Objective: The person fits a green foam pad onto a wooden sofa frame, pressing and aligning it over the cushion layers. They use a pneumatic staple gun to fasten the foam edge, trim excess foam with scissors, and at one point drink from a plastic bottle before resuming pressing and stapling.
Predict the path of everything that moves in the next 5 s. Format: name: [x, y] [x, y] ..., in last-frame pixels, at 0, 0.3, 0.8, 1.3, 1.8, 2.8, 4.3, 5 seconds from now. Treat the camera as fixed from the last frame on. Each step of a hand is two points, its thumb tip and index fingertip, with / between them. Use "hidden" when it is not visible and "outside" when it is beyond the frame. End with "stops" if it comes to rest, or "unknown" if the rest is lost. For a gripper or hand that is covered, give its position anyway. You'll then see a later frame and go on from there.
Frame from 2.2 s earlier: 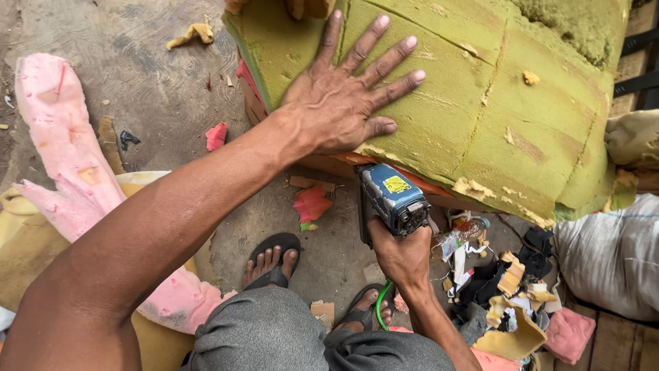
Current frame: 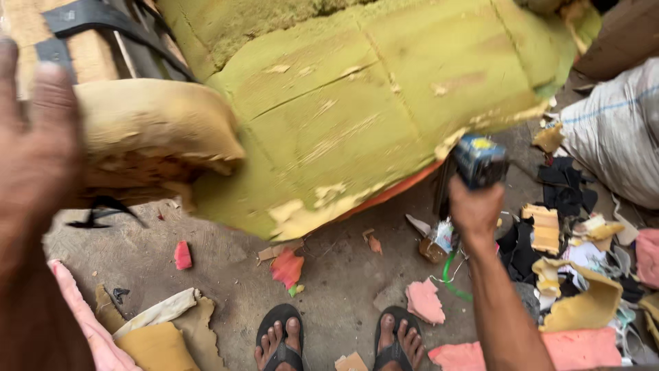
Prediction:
blue pneumatic staple gun: [476, 165] [546, 199] [441, 252] [429, 242] [396, 243] [463, 314] [527, 356] [527, 356]
sofa frame with green foam pad: [340, 93] [417, 106] [424, 116] [424, 116] [424, 116] [424, 116] [432, 63] [389, 84]
left hand: [121, 77]/[56, 30] [377, 238]/[390, 190] [349, 195]/[391, 161] [354, 207]/[401, 165] [400, 184]/[414, 162] [449, 213]/[449, 148] [441, 183]/[457, 160] [420, 222]/[426, 189]
right hand: [457, 176]/[462, 167] [508, 210]/[509, 218] [410, 269]/[408, 252] [401, 257]/[402, 245] [387, 263]/[390, 256] [440, 317]/[466, 302] [520, 105]/[522, 107] [454, 182]/[454, 176]

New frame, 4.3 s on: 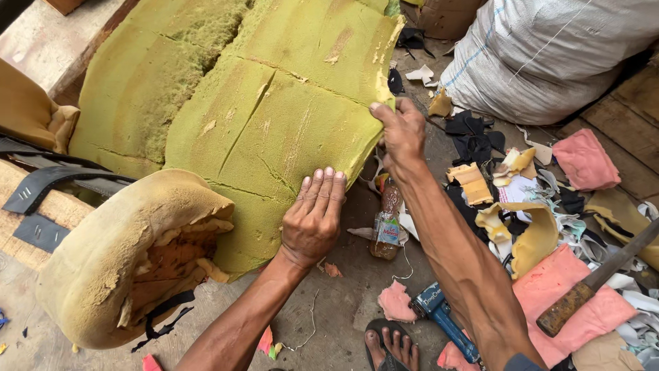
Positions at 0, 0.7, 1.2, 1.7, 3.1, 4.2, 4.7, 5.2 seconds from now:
sofa frame with green foam pad: [252, 113] [237, 141] [241, 135] stops
plastic bottle of amber liquid: [388, 222] [388, 222] [388, 222] [390, 212] [125, 223] [76, 256] [75, 267] [105, 254]
left hand: [336, 197]/[337, 172] [321, 244]/[313, 212] [333, 223]/[328, 174] [323, 230]/[321, 174] [100, 242]/[184, 227] [58, 274]/[109, 239] [63, 284]/[143, 259] [87, 268]/[166, 262]
right hand: [371, 102]/[377, 101] [351, 189]/[354, 182] [339, 183]/[340, 177] [369, 236]/[392, 221] [320, 364]/[287, 271] [330, 286]/[316, 242] [299, 286]/[307, 280] [298, 322]/[277, 286]

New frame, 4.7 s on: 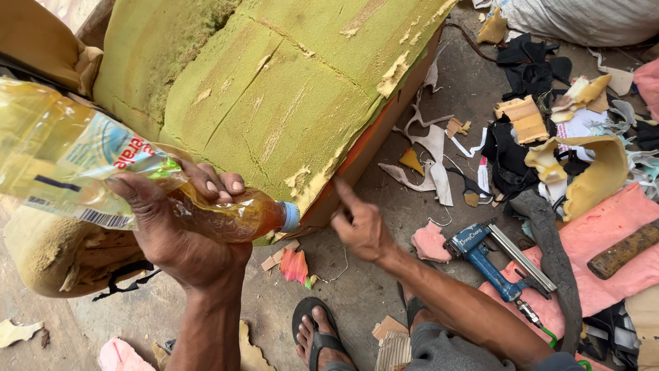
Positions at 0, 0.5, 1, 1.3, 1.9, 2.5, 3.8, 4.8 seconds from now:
plastic bottle of amber liquid: [118, 170] [143, 160] [152, 155] [159, 159] [172, 155] [152, 156] [171, 164] [159, 164]
left hand: [111, 186]/[180, 174] [129, 174]/[201, 177] [177, 172]/[195, 164] [187, 178]/[202, 165] [198, 175]/[212, 161] [171, 176]/[215, 172] [206, 188]/[201, 160] [194, 186]/[207, 162]
right hand: [332, 223]/[340, 219] [332, 254]/[310, 220] [369, 246]/[331, 207] [375, 169]/[375, 126] [351, 193]/[339, 161] [344, 267]/[306, 204] [317, 227]/[306, 212] [348, 246]/[325, 199]

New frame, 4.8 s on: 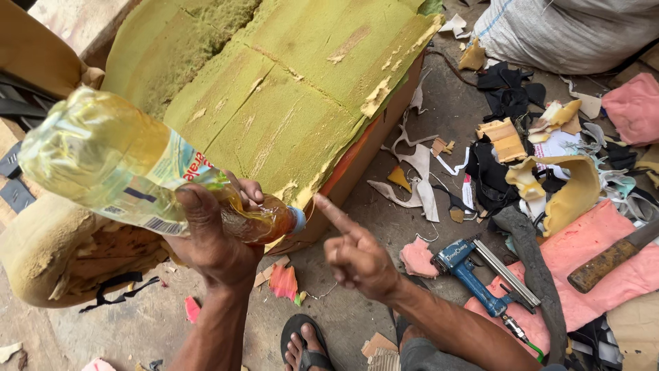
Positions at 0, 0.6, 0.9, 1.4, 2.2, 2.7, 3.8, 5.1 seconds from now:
plastic bottle of amber liquid: [154, 177] [156, 178] [152, 171] [210, 151] [471, 172] [457, 171] stops
left hand: [186, 199]/[200, 177] [198, 196]/[197, 177] [193, 195]/[191, 175] [232, 177]/[243, 162] [339, 199]/[315, 145] [322, 201]/[323, 172] [328, 208]/[339, 165] [323, 203]/[338, 161]
right hand: [336, 260]/[314, 214] [320, 229]/[310, 185] [319, 250]/[291, 228] [344, 240]/[323, 210] [462, 177]/[493, 137] [348, 166]/[331, 150] [365, 131]/[344, 110] [319, 111]/[320, 68]

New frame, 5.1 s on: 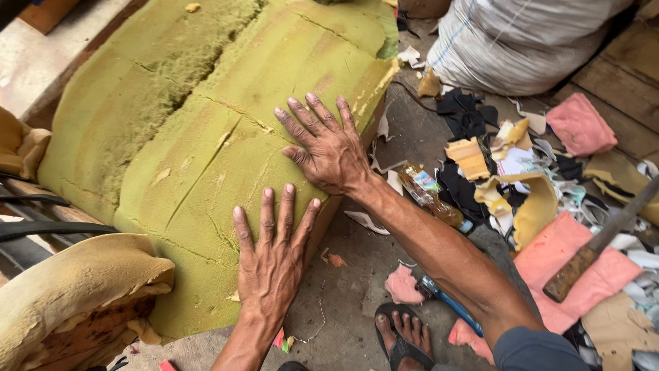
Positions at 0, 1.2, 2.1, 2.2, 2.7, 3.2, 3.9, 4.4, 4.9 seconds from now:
blue pneumatic staple gun: [445, 299] [445, 299] [445, 299] [445, 299] [445, 299] [445, 299] [473, 312] [496, 351] [496, 351]
curved yellow foam scrap: [527, 204] [527, 204] [527, 204] [527, 204] [527, 204] [527, 204] [527, 204] [510, 202] [529, 198]
long dark gray foam strip: [499, 258] [499, 258] [499, 258] [499, 258] [499, 258] [499, 258] [519, 298] [545, 249] [587, 255]
right hand: [289, 153]/[286, 111] outside/[520, 370] outside outside outside [523, 279]/[546, 263] [470, 341]/[472, 292] [495, 236]/[508, 234] [520, 230]/[540, 222]

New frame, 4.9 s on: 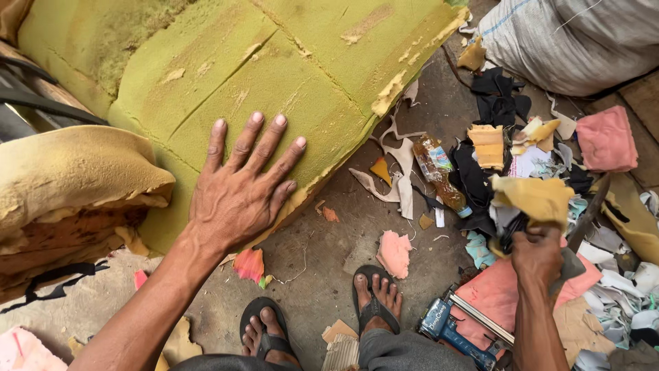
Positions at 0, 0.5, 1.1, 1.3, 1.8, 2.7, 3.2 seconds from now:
black-handled scissors: [510, 227] [488, 191] [407, 168] [416, 132] [411, 81] [423, 80] [440, 67]
curved yellow foam scrap: [532, 201] [541, 197] [506, 182] stops
long dark gray foam strip: [566, 266] [540, 281] [509, 299] stops
left hand: [291, 185]/[299, 143] [409, 208]/[396, 159] [416, 170]/[411, 140] [429, 32]/outside [416, 39]/outside [400, 43]/[408, 2] [401, 44]/[408, 3]
right hand: [515, 229]/[536, 226] [498, 266]/[541, 218] [391, 181]/[404, 166] [416, 116]/[413, 121] [410, 50]/[411, 74] [422, 55]/[414, 77] [434, 36]/[432, 60]

